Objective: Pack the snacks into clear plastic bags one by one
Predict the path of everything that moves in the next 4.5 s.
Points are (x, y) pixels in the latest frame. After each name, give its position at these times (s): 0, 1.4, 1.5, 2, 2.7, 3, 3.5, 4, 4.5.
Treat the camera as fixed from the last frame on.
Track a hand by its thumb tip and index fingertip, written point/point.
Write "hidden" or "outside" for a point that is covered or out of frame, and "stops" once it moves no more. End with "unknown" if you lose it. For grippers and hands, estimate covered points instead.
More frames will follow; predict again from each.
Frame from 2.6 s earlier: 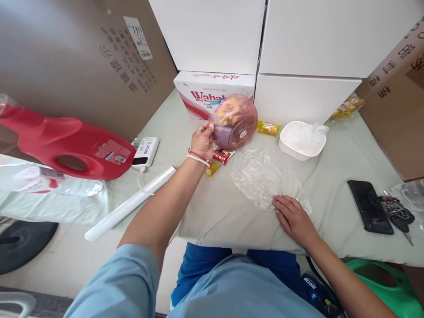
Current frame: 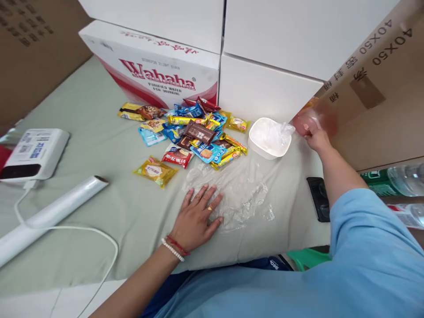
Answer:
pink translucent ribbed bowl: (315, 119) (316, 129) stops
clear plastic wrap sheet: (233, 190) (228, 190) (229, 190) (213, 199) (227, 200) stops
bunch of yellow snack bars: (229, 152) (229, 152) (229, 152) (229, 152) (229, 152) (224, 158) (234, 164) (236, 148) (235, 148)
left hand: (220, 218)/(224, 196) (235, 229)/(226, 210) (228, 219)/(227, 207) (159, 227)/(173, 220) (185, 235)/(185, 238) (203, 214)/(206, 195) (202, 219)/(205, 198) stops
right hand: (304, 132)/(306, 129) (239, 223)/(238, 224) (238, 222)/(239, 225) (243, 225)/(245, 229) (251, 177)/(247, 175) (234, 164)/(225, 150) (241, 175)/(240, 164) (242, 147)/(247, 139) (234, 156)/(239, 139)

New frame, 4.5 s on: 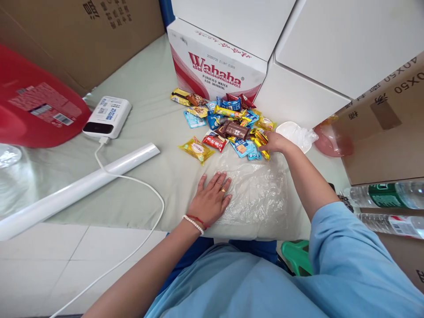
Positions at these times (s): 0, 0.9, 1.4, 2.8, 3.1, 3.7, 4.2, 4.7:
bunch of yellow snack bars: (261, 143) (252, 172) (235, 170) (259, 192) (257, 190) (259, 193) (254, 190) (245, 186)
left hand: (230, 195)/(232, 180) (234, 199)/(235, 183) (234, 200)/(233, 182) (253, 205)/(262, 185) (253, 197)/(258, 181) (260, 203)/(261, 183) (253, 201)/(258, 184) (219, 240)/(235, 208)
right hand: (258, 150)/(264, 136) (258, 189)/(257, 176) (236, 182)/(240, 170) (264, 213)/(262, 198) (269, 218)/(263, 215) (272, 223)/(266, 224) (274, 224)/(268, 224) (284, 208)/(278, 208)

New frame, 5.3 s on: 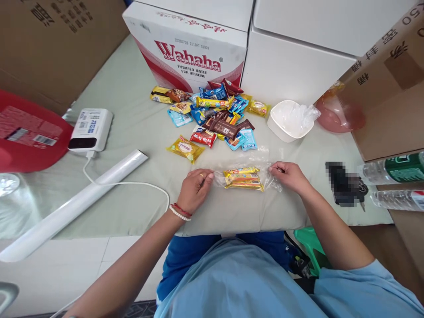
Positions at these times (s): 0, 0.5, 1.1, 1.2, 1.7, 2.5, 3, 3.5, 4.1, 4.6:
clear plastic wrap sheet: (242, 177) (245, 174) (247, 170) (246, 170) (253, 174) (251, 172) (248, 174) (250, 179) (236, 172) (236, 175)
bunch of yellow snack bars: (242, 178) (242, 178) (242, 178) (242, 178) (239, 173) (241, 171) (243, 174) (243, 178) (236, 173) (235, 176)
left hand: (212, 176)/(214, 181) (214, 170)/(210, 179) (217, 169)/(211, 163) (216, 169)/(212, 170) (213, 168)/(213, 167) (239, 182)/(242, 178) (244, 183)/(242, 177) (245, 194)/(252, 178) (247, 193)/(252, 184) (220, 184)/(231, 176)
right hand: (268, 169)/(272, 175) (272, 167)/(274, 171) (230, 146)/(229, 142) (229, 145)/(231, 145) (229, 184)/(228, 186) (251, 191)/(240, 188) (266, 186)/(259, 185) (272, 178)/(277, 170) (243, 168)/(244, 170) (239, 175)/(237, 173)

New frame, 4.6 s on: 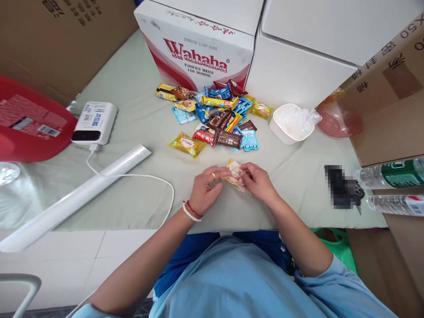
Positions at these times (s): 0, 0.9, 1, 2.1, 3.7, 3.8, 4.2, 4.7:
clear plastic wrap sheet: (236, 175) (236, 168) (236, 167) (234, 170) (358, 119) (357, 114) (342, 115) (326, 117)
bunch of yellow snack bars: (236, 175) (236, 170) (236, 169) (233, 172) (357, 119) (357, 114) (342, 115) (326, 117)
left hand: (222, 182)/(233, 174) (240, 174)/(242, 173) (239, 175)/(241, 174) (244, 196)/(246, 182) (220, 209)/(230, 201) (216, 210)/(227, 202) (219, 208)/(229, 202) (219, 208)/(228, 202)
right hand: (241, 174)/(238, 172) (242, 174)/(240, 172) (242, 173)/(241, 171) (240, 166)/(238, 166) (369, 122)/(369, 122) (381, 107)/(373, 113) unknown

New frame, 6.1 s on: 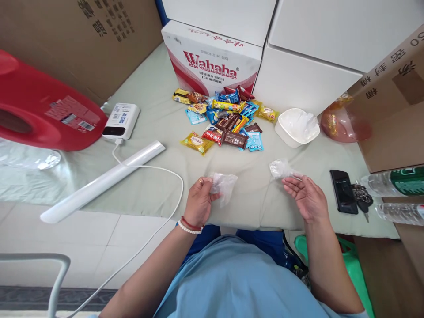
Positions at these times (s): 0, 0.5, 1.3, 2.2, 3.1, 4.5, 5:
clear plastic wrap sheet: (223, 186) (242, 188) (249, 204) (239, 185) (234, 208) (236, 194) (244, 193)
left hand: (216, 178)/(211, 184) (224, 179)/(220, 186) unknown
right hand: (302, 176)/(297, 178) (256, 188)/(257, 185) (264, 180)/(265, 186) (280, 187)/(281, 185) (239, 196)/(236, 196) (272, 180)/(276, 171) (235, 148)/(233, 133)

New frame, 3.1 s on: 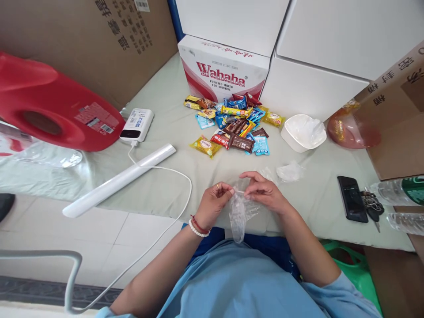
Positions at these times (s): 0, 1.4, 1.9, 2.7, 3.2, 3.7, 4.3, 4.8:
clear plastic wrap sheet: (240, 210) (243, 197) (250, 196) stops
bunch of brown chocolate bars: (242, 143) (242, 143) (236, 141) (225, 125) (241, 127) (244, 125) (248, 185) (251, 193)
left hand: (238, 190)/(233, 193) (199, 192)/(196, 184) (233, 195)/(238, 182) (233, 194)/(237, 182) (233, 194)/(237, 183) (234, 195)/(237, 183) (243, 213)/(235, 178) (230, 206)/(234, 186)
right hand: (246, 198)/(243, 198) (278, 184)/(282, 175) (242, 151)/(240, 137) (234, 129)/(231, 121) (243, 128)/(248, 130) (245, 133)/(254, 126) (252, 194)/(248, 181) (256, 206)/(250, 184)

